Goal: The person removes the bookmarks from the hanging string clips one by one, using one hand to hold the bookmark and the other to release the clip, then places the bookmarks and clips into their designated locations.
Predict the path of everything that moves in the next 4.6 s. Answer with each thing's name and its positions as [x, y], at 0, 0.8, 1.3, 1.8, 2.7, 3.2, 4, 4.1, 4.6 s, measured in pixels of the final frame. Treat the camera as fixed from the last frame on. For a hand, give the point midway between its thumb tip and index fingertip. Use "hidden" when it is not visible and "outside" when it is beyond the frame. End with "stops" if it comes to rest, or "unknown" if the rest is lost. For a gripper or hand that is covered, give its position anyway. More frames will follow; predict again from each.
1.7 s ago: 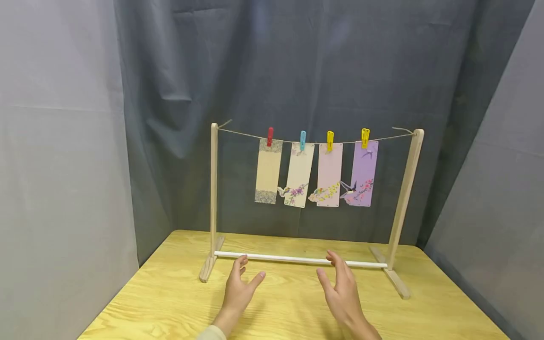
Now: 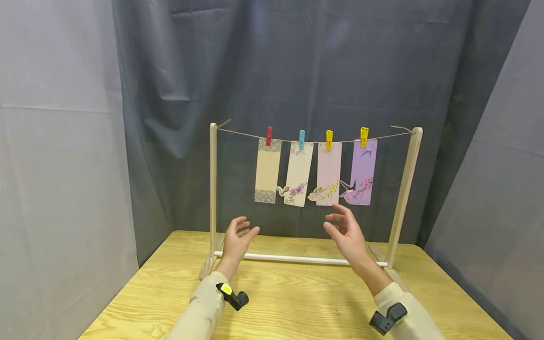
left hand: [261, 221] [258, 202] [264, 197] [266, 195] [267, 195] [267, 197] stops
right hand: [334, 212] [335, 188] [331, 181] [325, 174] [299, 149] [288, 137] [276, 133] stops

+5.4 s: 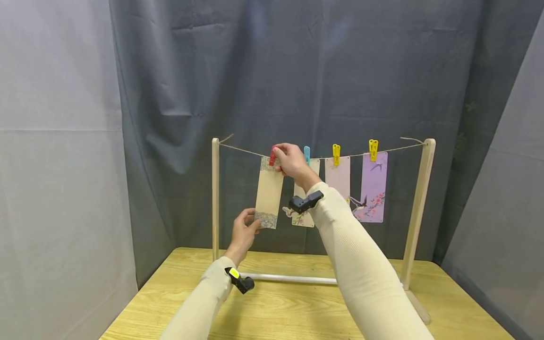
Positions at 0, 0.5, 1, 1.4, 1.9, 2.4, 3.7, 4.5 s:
red clothespin: [273, 157] [273, 156] [273, 156] [276, 156] [280, 153] [280, 152] [282, 148] [286, 150]
right hand: [281, 148] [280, 147] [282, 147] [286, 147] [293, 145] [293, 145] [296, 142] [300, 145]

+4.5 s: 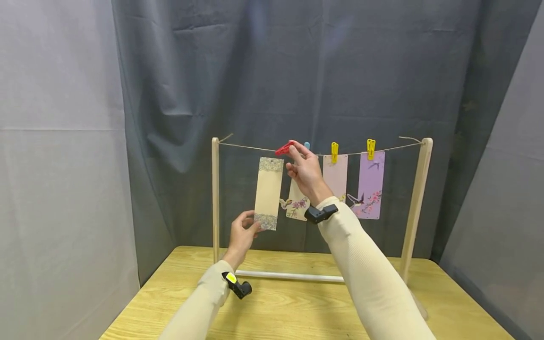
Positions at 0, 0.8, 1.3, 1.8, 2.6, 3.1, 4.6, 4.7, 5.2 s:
cream bookmark with gray patterned ends: [269, 194] [265, 198] [270, 207] [273, 216] [267, 232] [261, 240] [259, 263] [258, 263] [252, 264]
red clothespin: [284, 149] [297, 162] [299, 171] [302, 185] [320, 204] [327, 216] [343, 247] [346, 249] [360, 261]
left hand: [267, 215] [264, 221] [266, 229] [269, 239] [263, 255] [259, 262] [255, 285] [254, 286] [249, 287]
right hand: [298, 144] [307, 153] [309, 163] [313, 176] [331, 193] [336, 205] [352, 237] [355, 238] [367, 250]

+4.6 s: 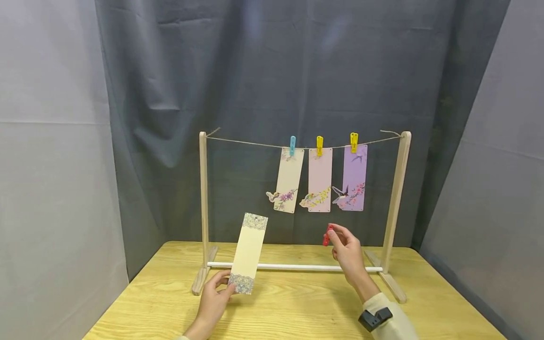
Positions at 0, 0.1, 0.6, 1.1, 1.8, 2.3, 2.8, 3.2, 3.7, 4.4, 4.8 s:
cream bookmark with gray patterned ends: [248, 253] [247, 253] [242, 254] [231, 253] [233, 260] [231, 270] [229, 274] [226, 279] [221, 289] [219, 292] [216, 294]
red clothespin: [327, 236] [330, 238] [343, 249] [354, 259] [361, 269] [365, 273] stops
left hand: [245, 274] [244, 274] [238, 276] [228, 277] [229, 283] [226, 291] [224, 294] [220, 302] [220, 305] [218, 307] [216, 308]
right hand: [336, 226] [338, 228] [350, 238] [359, 248] [365, 263] [366, 268] stops

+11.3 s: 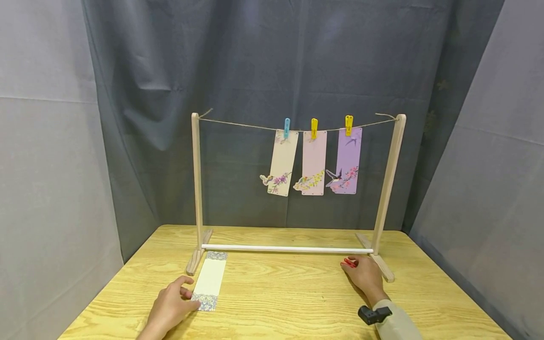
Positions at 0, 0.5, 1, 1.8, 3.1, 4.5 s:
right hand: [351, 259] [352, 256] [352, 253] [353, 252] [343, 236] [335, 218]

